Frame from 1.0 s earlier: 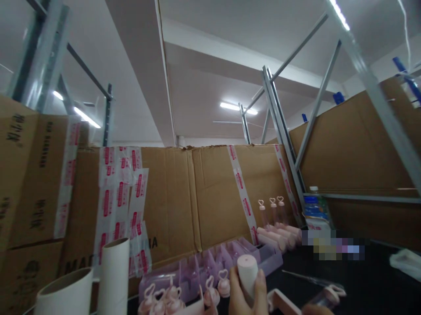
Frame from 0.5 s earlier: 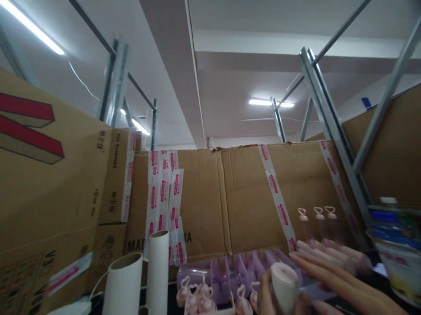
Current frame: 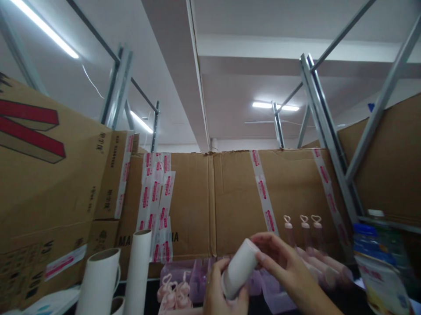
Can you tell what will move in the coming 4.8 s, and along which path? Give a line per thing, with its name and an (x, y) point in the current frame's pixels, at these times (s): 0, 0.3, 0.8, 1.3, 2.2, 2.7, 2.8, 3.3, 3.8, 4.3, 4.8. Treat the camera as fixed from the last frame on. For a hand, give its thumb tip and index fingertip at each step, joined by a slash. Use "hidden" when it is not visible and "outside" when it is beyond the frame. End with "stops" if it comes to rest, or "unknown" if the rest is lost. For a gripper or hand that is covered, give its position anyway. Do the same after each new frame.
white lint roller paper roll: (239, 268) (247, 245) (240, 257) (241, 265) (238, 271) (238, 271) (239, 273) (235, 268) (213, 240) (209, 244) (210, 245)
small pink round end cap: (252, 248) (269, 244) (264, 260) (264, 266) (263, 279) (263, 279) (265, 280) (263, 275) (262, 274) outside outside
left hand: (237, 279)/(229, 261) (238, 256)/(230, 236) (223, 266)/(220, 248) (221, 276)/(221, 258) (224, 273)/(221, 257) (224, 272)/(221, 257) (223, 272)/(220, 257) (219, 266)/(217, 254) (201, 247)/(198, 240) (198, 252)/(196, 247) (197, 253)/(195, 248)
right hand: (257, 253)/(253, 245) (273, 247)/(263, 236) (267, 267)/(258, 250) (268, 269)/(259, 257) (262, 288)/(257, 270) (262, 289)/(257, 270) (262, 288)/(257, 270) (264, 284)/(257, 265) (261, 285)/(262, 270) outside outside

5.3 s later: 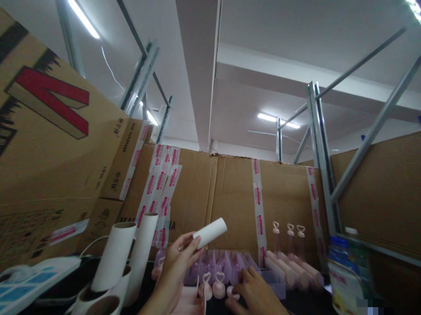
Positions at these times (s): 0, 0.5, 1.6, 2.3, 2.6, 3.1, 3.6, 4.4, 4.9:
white lint roller paper roll: (210, 233) (211, 234) (234, 274) (231, 276) (229, 276) (230, 278) (229, 276) (209, 253) (208, 249)
small pink round end cap: hidden hidden (236, 257) (241, 272) (239, 274) (240, 277) (243, 274) (240, 265) (233, 285)
left hand: (197, 239)/(196, 234) (199, 239)/(197, 234) (238, 269)/(233, 249) (235, 288)/(243, 263) (229, 289)/(241, 271) (229, 290)/(243, 272) (231, 287)/(240, 271) (213, 257)/(215, 237) (213, 251)/(213, 234)
right hand: (229, 308)/(232, 302) (231, 299)/(233, 298) (249, 263)/(240, 257) (246, 277)/(242, 267) (243, 284)/(237, 270) (247, 291)/(245, 273) (244, 283)/(237, 260) (242, 269)/(242, 272) (238, 292)/(234, 290)

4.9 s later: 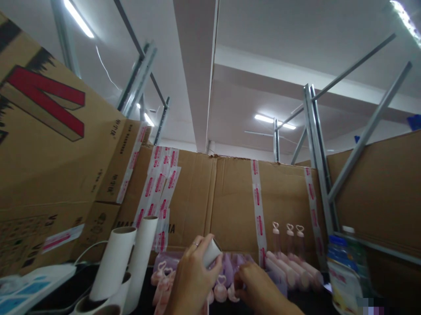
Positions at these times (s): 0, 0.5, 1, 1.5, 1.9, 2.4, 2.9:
white lint roller paper roll: (210, 252) (210, 252) (210, 253) (219, 248) (230, 246) (258, 257) (230, 283)
left hand: (215, 254)/(214, 236) (216, 253)/(214, 237) (216, 254)/(214, 236) (217, 239)/(209, 233) (224, 249)/(215, 240) (222, 246)/(214, 241) (230, 265)/(226, 251)
right hand: (241, 294)/(236, 293) (236, 296)/(233, 295) (235, 296)/(233, 296) (228, 251)/(226, 236) (238, 260)/(231, 244) (266, 265)/(259, 254) (233, 301)/(230, 280)

